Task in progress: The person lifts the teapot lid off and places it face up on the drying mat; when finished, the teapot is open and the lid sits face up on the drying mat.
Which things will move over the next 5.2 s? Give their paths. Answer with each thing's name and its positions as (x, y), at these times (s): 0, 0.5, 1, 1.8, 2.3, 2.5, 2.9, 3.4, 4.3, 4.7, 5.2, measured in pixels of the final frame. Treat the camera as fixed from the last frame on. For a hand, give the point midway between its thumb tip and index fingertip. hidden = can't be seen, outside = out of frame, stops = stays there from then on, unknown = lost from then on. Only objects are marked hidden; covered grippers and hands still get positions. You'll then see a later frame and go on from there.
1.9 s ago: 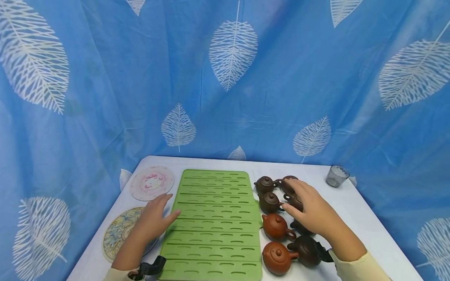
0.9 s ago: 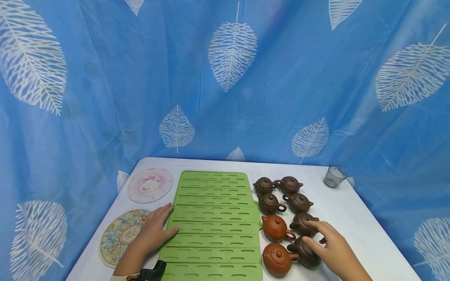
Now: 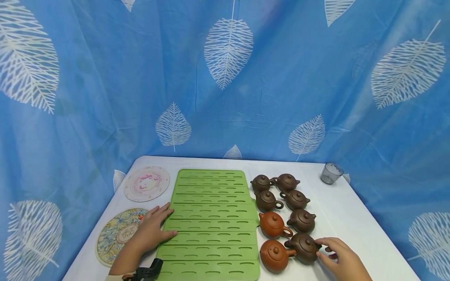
dark brown teapot lid: (307, 243) (307, 243) (307, 243) (307, 236) (309, 232) (304, 230) (292, 227) (272, 222) (235, 215) (217, 215) (193, 221)
right hand: (316, 251) (311, 247) (308, 243) (313, 238) (309, 232) (305, 230) (293, 228) (272, 222) (235, 214) (217, 216) (193, 223)

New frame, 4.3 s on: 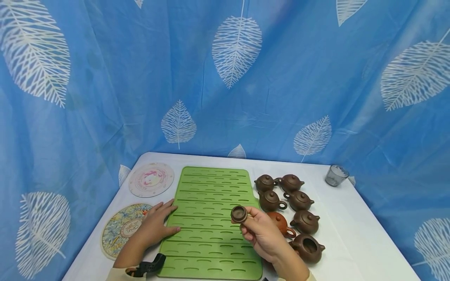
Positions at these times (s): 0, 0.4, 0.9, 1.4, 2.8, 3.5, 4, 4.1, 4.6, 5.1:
dark brown teapot lid: (239, 214) (221, 214) (197, 219) (187, 229) (185, 232) stops
right hand: (239, 214) (221, 215) (197, 221) (186, 230) (189, 231) (196, 228) (229, 221) (237, 221) (264, 225) (275, 232)

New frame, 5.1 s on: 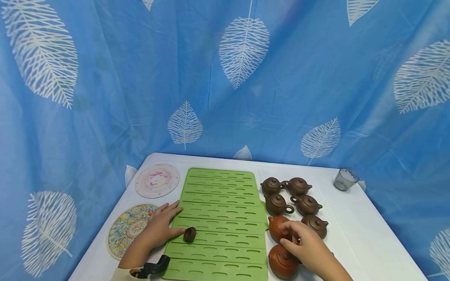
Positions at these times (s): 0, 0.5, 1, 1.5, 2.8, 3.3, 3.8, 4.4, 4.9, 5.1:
red-orange teapot lid: (285, 258) (285, 258) (285, 257) (285, 251) (261, 223) (236, 227) (226, 236) (227, 240) stops
right hand: (281, 237) (286, 250) (286, 261) (289, 253) (262, 223) (237, 229) (228, 238) (229, 244) (241, 232) (252, 221)

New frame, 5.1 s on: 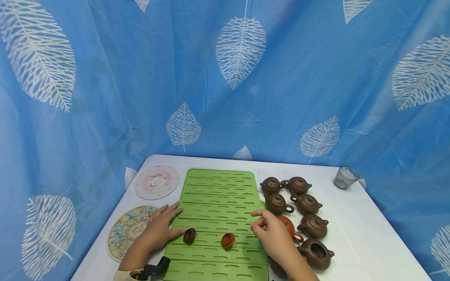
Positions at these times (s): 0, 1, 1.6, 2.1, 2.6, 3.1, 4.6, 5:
red-orange teapot lid: (285, 223) (285, 223) (283, 223) (283, 214) (279, 215) (276, 214) (230, 213) (229, 217)
right hand: (252, 221) (281, 212) (284, 224) (289, 215) (282, 216) (278, 215) (235, 214) (233, 218)

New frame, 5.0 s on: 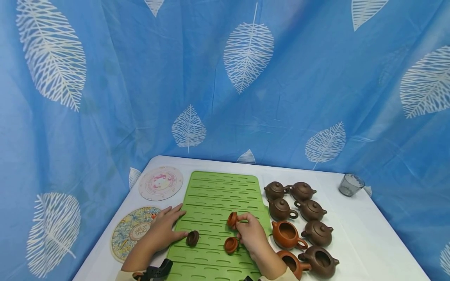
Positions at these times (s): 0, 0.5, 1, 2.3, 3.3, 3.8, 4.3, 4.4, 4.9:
dark brown teapot lid: hidden hidden hidden hidden (319, 228) (319, 228) (320, 229) (319, 229) (325, 222)
right hand: (236, 221) (237, 224) (240, 224) (267, 209) (307, 223) (319, 223) (323, 226) (324, 227) (330, 223)

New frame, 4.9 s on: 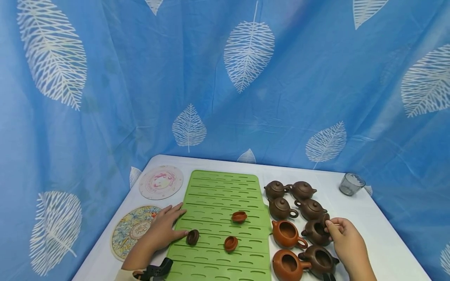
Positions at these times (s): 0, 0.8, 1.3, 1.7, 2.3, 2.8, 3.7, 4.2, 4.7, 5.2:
dark brown teapot lid: (326, 221) (318, 220) (301, 212) (283, 205) (259, 197) (235, 196) (203, 202) (197, 211) (196, 215) (197, 216)
right hand: (331, 222) (320, 219) (303, 214) (284, 205) (259, 197) (237, 199) (204, 205) (200, 213) (200, 216) (200, 217)

